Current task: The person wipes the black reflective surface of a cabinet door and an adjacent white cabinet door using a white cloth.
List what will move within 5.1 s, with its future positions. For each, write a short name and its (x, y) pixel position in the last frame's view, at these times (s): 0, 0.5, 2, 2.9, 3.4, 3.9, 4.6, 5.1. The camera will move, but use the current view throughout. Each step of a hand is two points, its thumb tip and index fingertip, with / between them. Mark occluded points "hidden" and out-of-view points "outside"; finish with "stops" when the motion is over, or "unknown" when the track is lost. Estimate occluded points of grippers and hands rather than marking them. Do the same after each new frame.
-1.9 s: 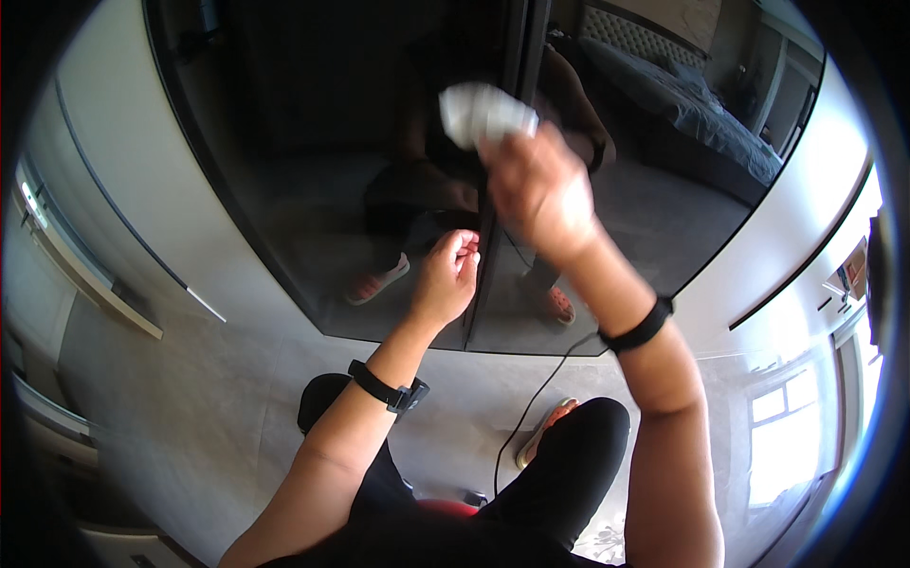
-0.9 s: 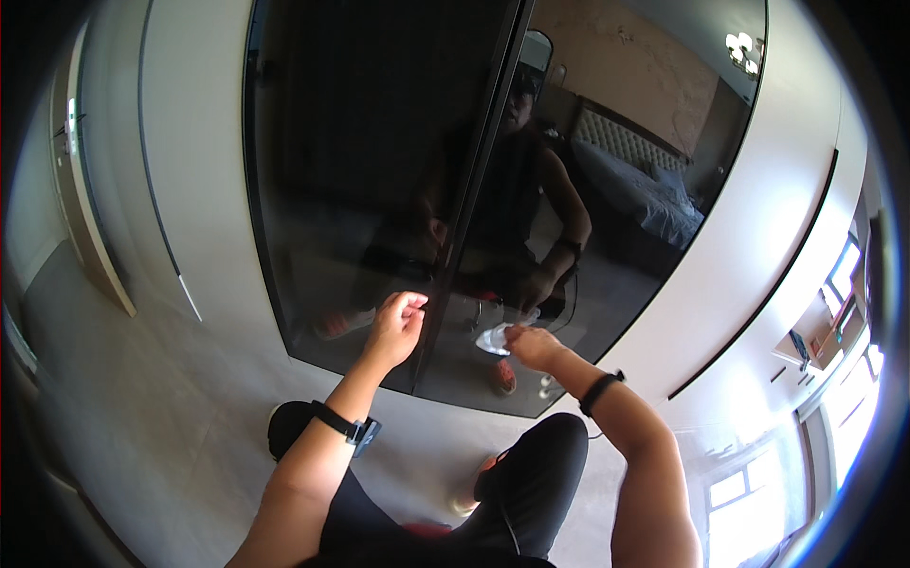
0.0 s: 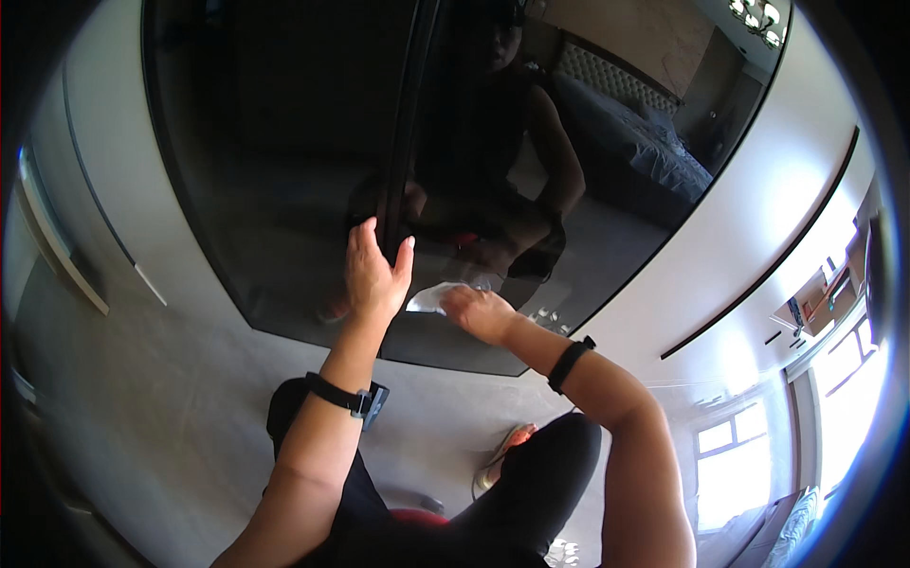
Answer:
white cloth: (434, 298) (735, 48) (441, 162) (489, 120) hidden (472, 59) (479, 89) (452, 272)
left hand: (406, 241)/(374, 220) (379, 235)/(356, 214) (404, 253)/(406, 196) (413, 254)/(417, 196) (413, 253)/(417, 196) (412, 243)/(410, 183) (405, 252)/(404, 190) (405, 254)/(395, 199)
right hand: (457, 314)/(445, 298) (706, 70)/(710, 49) (483, 157)/(468, 140) (551, 147)/(537, 139) unknown

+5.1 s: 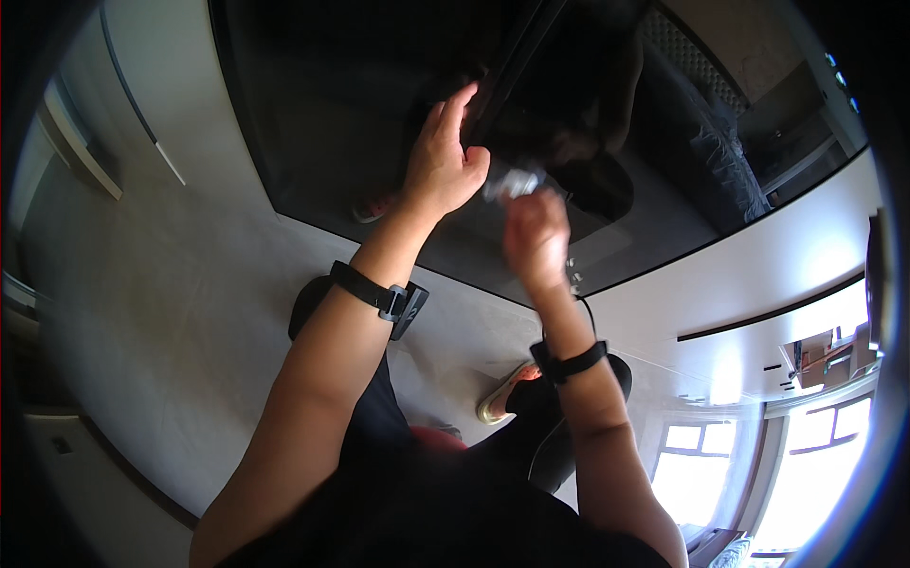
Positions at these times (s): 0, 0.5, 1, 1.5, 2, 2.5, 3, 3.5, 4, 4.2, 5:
white cloth: (515, 183) (526, 141) (531, 111) (504, 197) (515, 247) (508, 242) (502, 244) (578, 106) (537, 118) (548, 101) (575, 87)
left hand: (474, 149)/(479, 89) (481, 147)/(473, 99) (485, 147)/(473, 101) (504, 137)/(476, 101) (510, 115)/(467, 94) (514, 115)/(468, 95) (519, 117)/(475, 96) (513, 119)/(475, 94) (493, 136)/(480, 101) (491, 135)/(481, 99) (497, 141)/(486, 102)
right hand: (517, 217)/(511, 207) (514, 155)/(513, 148) (525, 132)/(526, 123) (513, 203)/(511, 200) (519, 259)/(514, 253) (510, 261)/(506, 255) (503, 263)/(501, 259) (566, 141)/(567, 122) (525, 140)/(524, 129) (538, 131)/(535, 118) (569, 117)/(564, 101)

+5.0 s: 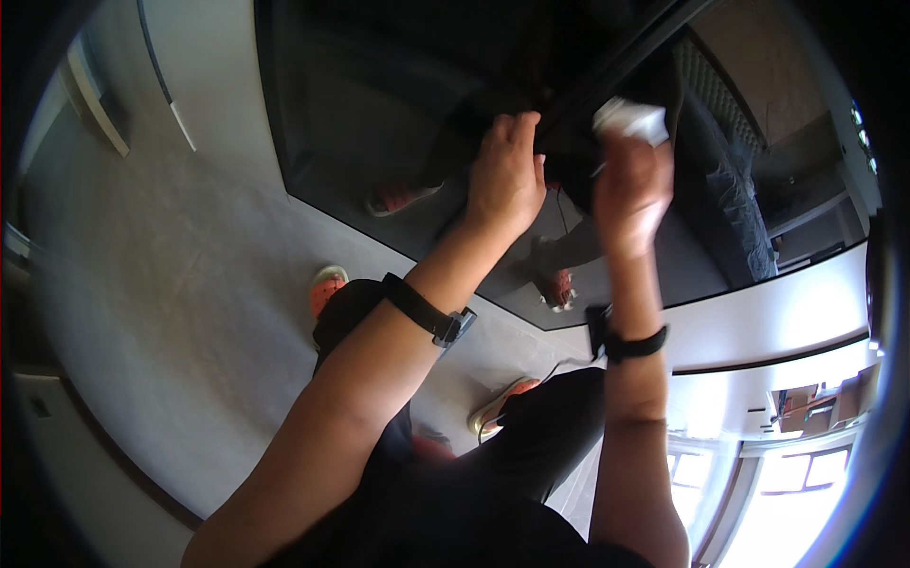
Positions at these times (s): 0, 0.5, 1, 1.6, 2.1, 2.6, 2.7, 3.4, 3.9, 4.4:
white cloth: (631, 121) (490, 293) (833, 122) hidden (661, 276) (592, 326) (609, 330) (560, 345) (801, 175) (726, 250)
left hand: (540, 159)/(537, 118) (509, 149)/(518, 118) (585, 220)/(622, 190) (568, 215)/(591, 195) (571, 228)/(591, 215) (577, 239)/(597, 231) (580, 245)/(601, 238) (572, 251)/(590, 246) (581, 252)/(601, 245) (589, 237)/(605, 231)
right hand: (619, 149)/(618, 132) (496, 294)/(496, 289) (809, 156)/(819, 142) (836, 221)/(848, 198) (679, 308)/(675, 294) (617, 331)/(614, 318) (626, 348)/(623, 336) (575, 344)/(573, 340) (781, 226)/(793, 209) (724, 296)/(728, 287)

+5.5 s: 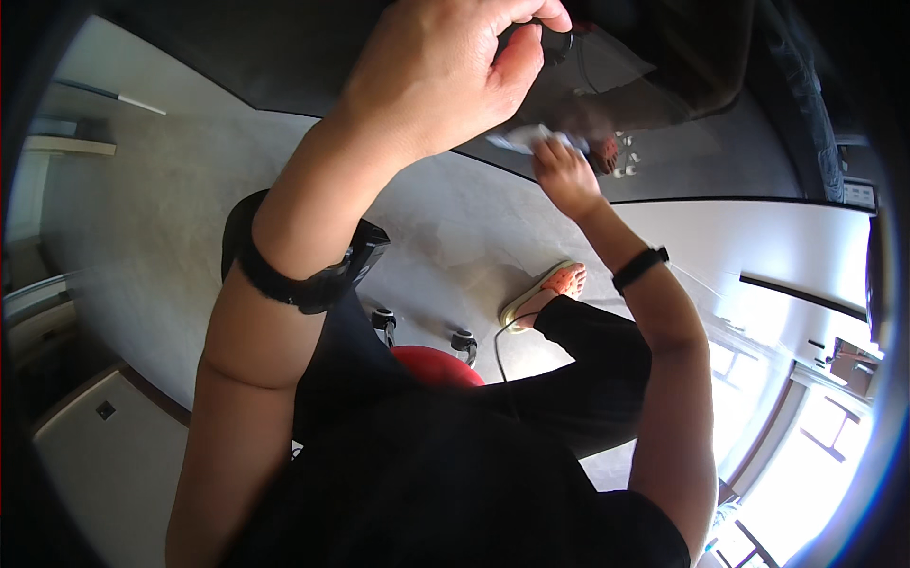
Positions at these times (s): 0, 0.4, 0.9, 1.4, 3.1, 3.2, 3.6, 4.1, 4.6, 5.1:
white cloth: (533, 139) (463, 161) (613, 218) (534, 168) (613, 154) (546, 230) (698, 97) (576, 182) (596, 182) (596, 188)
left hand: (537, 25)/(546, 17) (533, 44)/(539, 33) (527, 70)/(529, 57) (575, 103)/(581, 89) (633, 170)/(641, 163) (626, 168)/(634, 160) (591, 165)/(603, 156) (605, 155)/(619, 144) (615, 147)/(628, 137) (612, 178)/(624, 169)
right hand: (545, 171)/(546, 165) (462, 180)/(461, 174) (580, 223)/(582, 221) (530, 197)/(530, 192) (596, 189)/(608, 179) (559, 221)/(565, 220) (668, 134)/(680, 124) (567, 201)/(574, 194) (584, 183)/(577, 188) (581, 188)/(587, 190)

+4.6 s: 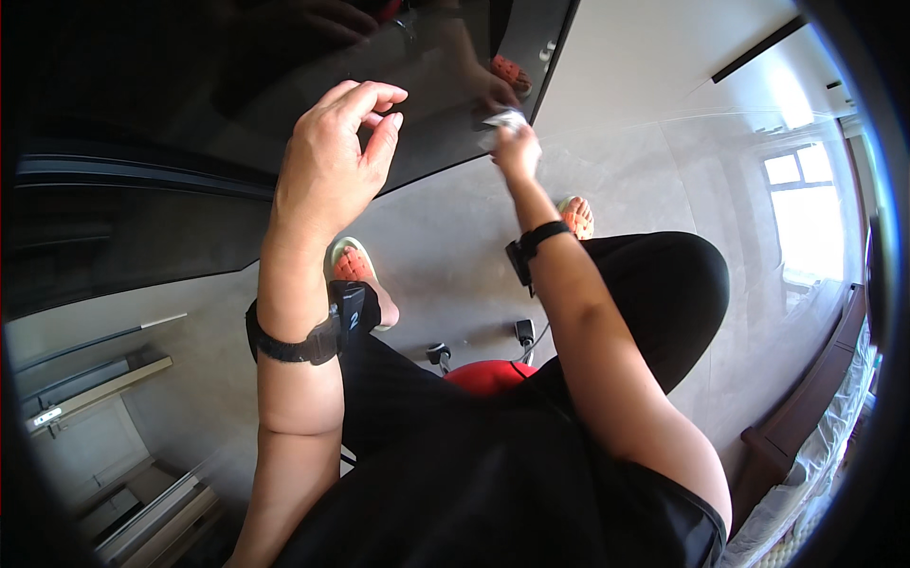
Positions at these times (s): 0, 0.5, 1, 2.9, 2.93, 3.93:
white cloth: (505, 122) (510, 126) (520, 137) (471, 111) (459, 122) (439, 177)
left hand: (384, 125)/(387, 105) (412, 145)/(416, 126) (429, 152)/(436, 134) (400, 190)/(403, 166) (397, 192)/(398, 168) (267, 204)/(258, 178)
right hand: (496, 133)/(497, 141) (497, 139)/(505, 135) (498, 154)/(507, 153) (447, 141)/(461, 131) (441, 142)/(456, 129) (439, 199)/(445, 195)

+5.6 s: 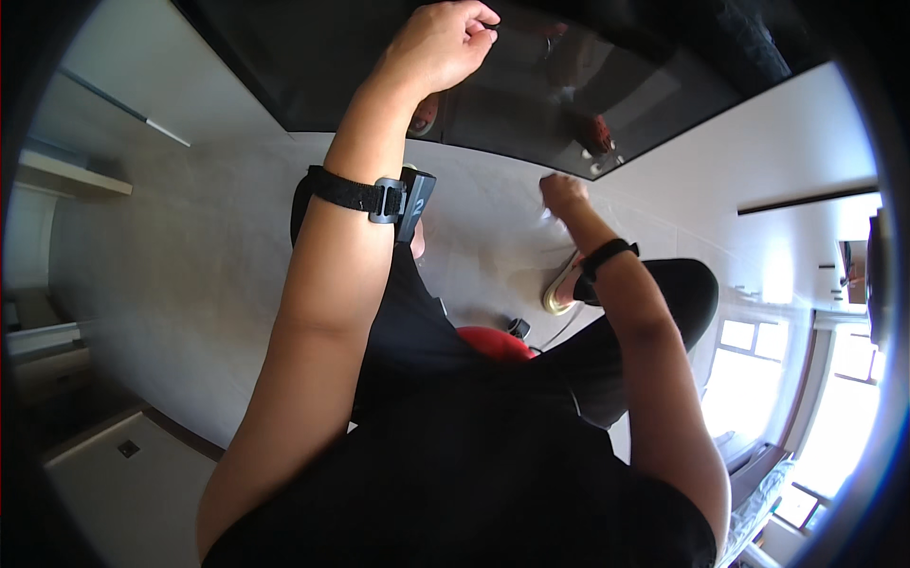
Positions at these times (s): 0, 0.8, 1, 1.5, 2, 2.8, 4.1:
white cloth: (549, 210) (590, 118) (598, 127) (615, 104) (620, 118) (658, 173) (709, 274)
left hand: (493, 32)/(492, 18) (602, 108)/(594, 98) (618, 112)/(612, 112) (627, 82)/(622, 87) (613, 97)/(600, 83) (658, 157)/(654, 148) (678, 254)/(687, 231)
right hand: (536, 197)/(548, 189) (612, 122)/(591, 125) (625, 128)/(605, 131) (643, 107)/(647, 94) (665, 100)/(637, 89) (678, 162)/(680, 137) (746, 264)/(731, 255)

